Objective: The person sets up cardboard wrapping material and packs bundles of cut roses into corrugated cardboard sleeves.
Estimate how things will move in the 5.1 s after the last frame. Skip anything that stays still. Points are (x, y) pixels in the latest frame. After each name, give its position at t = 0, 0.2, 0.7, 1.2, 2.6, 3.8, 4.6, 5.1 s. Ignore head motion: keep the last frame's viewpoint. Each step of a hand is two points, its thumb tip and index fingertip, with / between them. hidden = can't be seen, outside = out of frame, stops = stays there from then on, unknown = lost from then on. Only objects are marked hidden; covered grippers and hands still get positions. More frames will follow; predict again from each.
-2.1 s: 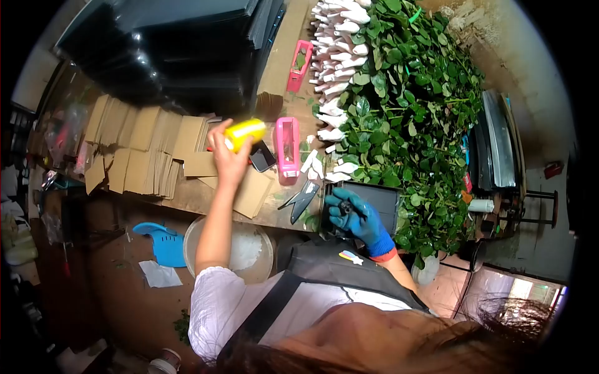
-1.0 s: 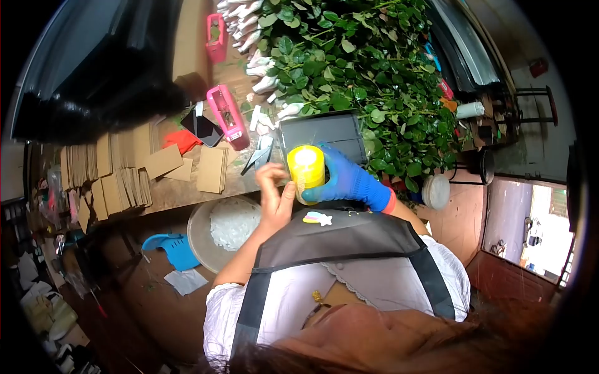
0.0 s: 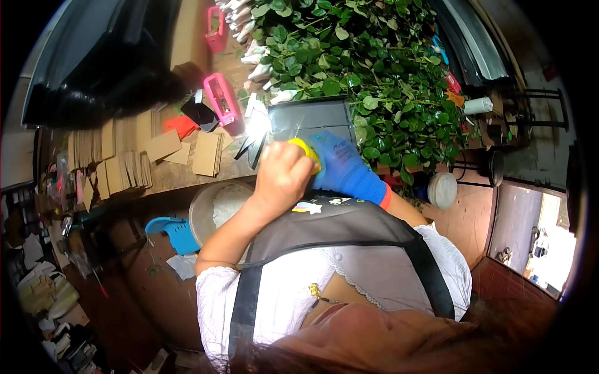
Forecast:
stack of yellow tape rolls: (307, 154) (310, 151) (293, 181) (309, 162) (274, 168) (164, 108) stops
single yellow tape roll: hidden hidden hidden hidden hidden (264, 125) (298, 154) (295, 162)
small black tape spool: hidden hidden hidden hidden hidden (281, 130) (316, 159) (314, 162)
clear plastic wrapper: hidden (302, 168) (285, 135) hidden hidden hidden hidden hidden
left hand: (313, 168)/(311, 165) (301, 171)/(298, 170) (269, 119)/(271, 119) (235, 193)/(236, 192) (286, 171)/(283, 156) (243, 100)/(272, 96) (313, 159)/(298, 114) (305, 158)/(291, 115)
right hand: (307, 174)/(302, 139) (314, 175)/(313, 128) (296, 204)/(289, 146) (307, 172)/(301, 139) (289, 184)/(286, 148) (278, 138)/(272, 94) (310, 174)/(302, 123) (311, 172)/(302, 145)

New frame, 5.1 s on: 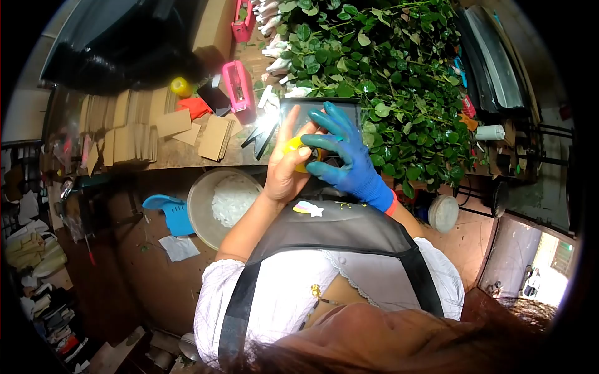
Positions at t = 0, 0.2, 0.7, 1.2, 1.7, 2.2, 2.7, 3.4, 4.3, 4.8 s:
single yellow tape roll: (297, 152) (291, 146) (296, 153) (300, 153) (293, 150) (308, 151) (318, 150) (315, 188) (314, 180) (315, 179)
small black tape spool: (315, 155) (331, 140) (310, 155) (311, 154) (293, 148) (307, 156) (317, 157) hidden hidden hidden
left hand: (306, 148)/(300, 107) (313, 146)/(291, 107) (327, 164)/(293, 111) (311, 156)/(282, 109) (289, 143)/(292, 116) (296, 149)/(296, 138) (307, 159)/(300, 141) (305, 194)/(305, 185) (305, 185)/(307, 176) (308, 187)/(306, 174)
right hand: (311, 166)/(306, 137) (329, 156)/(326, 127) (321, 165)/(306, 141) (316, 170)/(313, 124) (308, 168)/(307, 129) (321, 165)/(319, 124) (324, 165)/(321, 138) (328, 188)/(314, 174) (325, 181)/(315, 165) (322, 183)/(314, 164)

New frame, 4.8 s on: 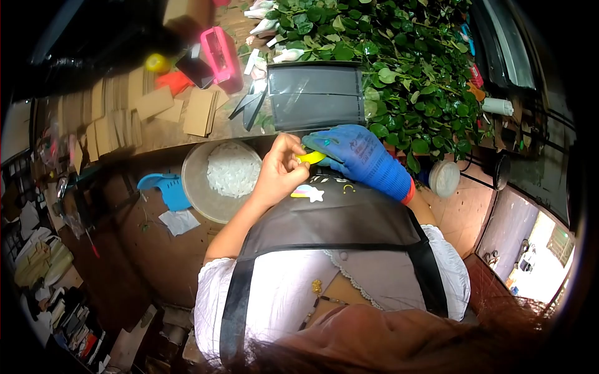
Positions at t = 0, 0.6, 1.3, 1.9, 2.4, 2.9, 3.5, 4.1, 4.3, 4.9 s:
single yellow tape roll: (312, 158) (312, 158) (313, 160) (312, 159) (311, 154) (307, 152) (302, 128) (290, 122) (286, 123) (252, 104)
left hand: (304, 167)/(301, 153) (303, 168)/(301, 154) (301, 163)/(299, 156) (298, 158)/(296, 151) (294, 155)/(294, 152) (294, 156)/(293, 147) (288, 138)/(284, 134) (274, 129)/(270, 129) (272, 129)/(270, 131) (262, 110)/(252, 95)
right hand: (320, 162)/(310, 141) (322, 163)/(311, 142) (320, 165)/(310, 144) (321, 162)/(311, 144) (319, 157)/(309, 138) (316, 158)/(307, 134) (311, 140)/(304, 113) (296, 134)/(289, 110) (294, 132)/(285, 108) (261, 122)/(259, 93)

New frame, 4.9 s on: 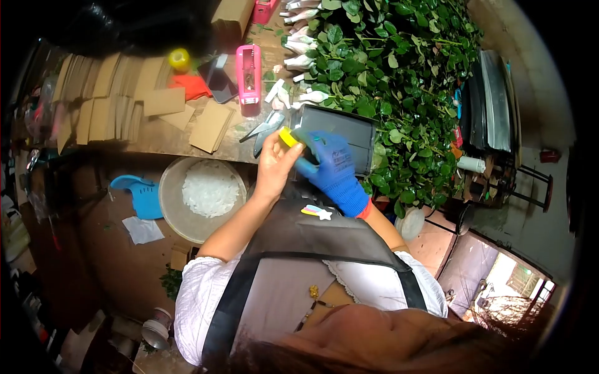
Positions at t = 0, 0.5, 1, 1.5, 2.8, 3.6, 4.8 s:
single yellow tape roll: (288, 138) (271, 138) (256, 104) (249, 67) (248, 74) stops
small black tape spool: hidden (269, 139) (250, 105) hidden hidden hidden hidden
left hand: (299, 148)/(287, 129) (282, 152)/(270, 126) (264, 117)/(250, 91) (247, 78)/(246, 57) (256, 109)/(255, 120) (380, 125)/(392, 113) (276, 143)/(272, 161)
right hand: (297, 159)/(301, 131) (283, 141)/(276, 124) (263, 92)/(264, 88) (255, 68)/(258, 67) (266, 166)/(265, 160) (401, 186)/(400, 183) (360, 195)/(358, 180)

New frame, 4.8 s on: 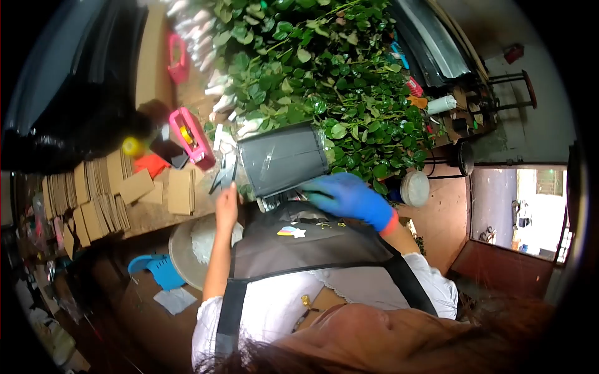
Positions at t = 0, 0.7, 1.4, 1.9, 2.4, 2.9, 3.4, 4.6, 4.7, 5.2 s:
rose bundle in black sleeve: (291, 157) (291, 157) (357, 160) (431, 248) (421, 240) (429, 226) (416, 221) (398, 282) (406, 289) (389, 289)
strip of clear tape: hidden hidden hidden hidden hidden (441, 283) (430, 271) hidden hidden hidden
left hand: (233, 184)/(239, 199) (222, 183)/(228, 184) (323, 221)/(336, 192) (404, 303)/(424, 278) (409, 240)/(414, 224) (361, 105)/(360, 105) (346, 69)/(350, 71) (427, 269)/(422, 272) (414, 262)/(411, 261) (337, 267)/(342, 260)
right hand: (313, 200)/(306, 187) (247, 205)/(247, 192) (456, 269)/(458, 244) (452, 281)/(449, 278) (456, 276)/(448, 267) (466, 255)/(460, 243) (455, 248)/(452, 236) (406, 304)/(401, 299) (412, 309)/(410, 305) (396, 293)/(392, 298)

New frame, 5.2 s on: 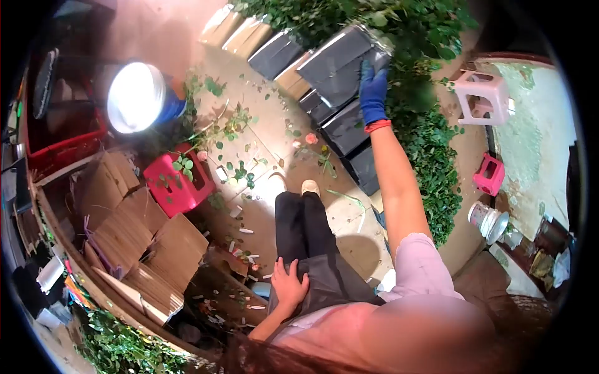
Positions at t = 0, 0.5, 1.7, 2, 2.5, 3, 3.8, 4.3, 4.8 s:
rose bundle in black sleeve: (354, 62) (333, 96) hidden hidden hidden hidden hidden hidden hidden
left hand: (306, 276)/(295, 261) (300, 266)/(290, 251) (241, 357)/(239, 349) outside outside outside outside outside outside
right hand: (364, 61)/(376, 61) (344, 102)/(358, 96) (273, 324)/(260, 316) outside outside outside outside outside outside

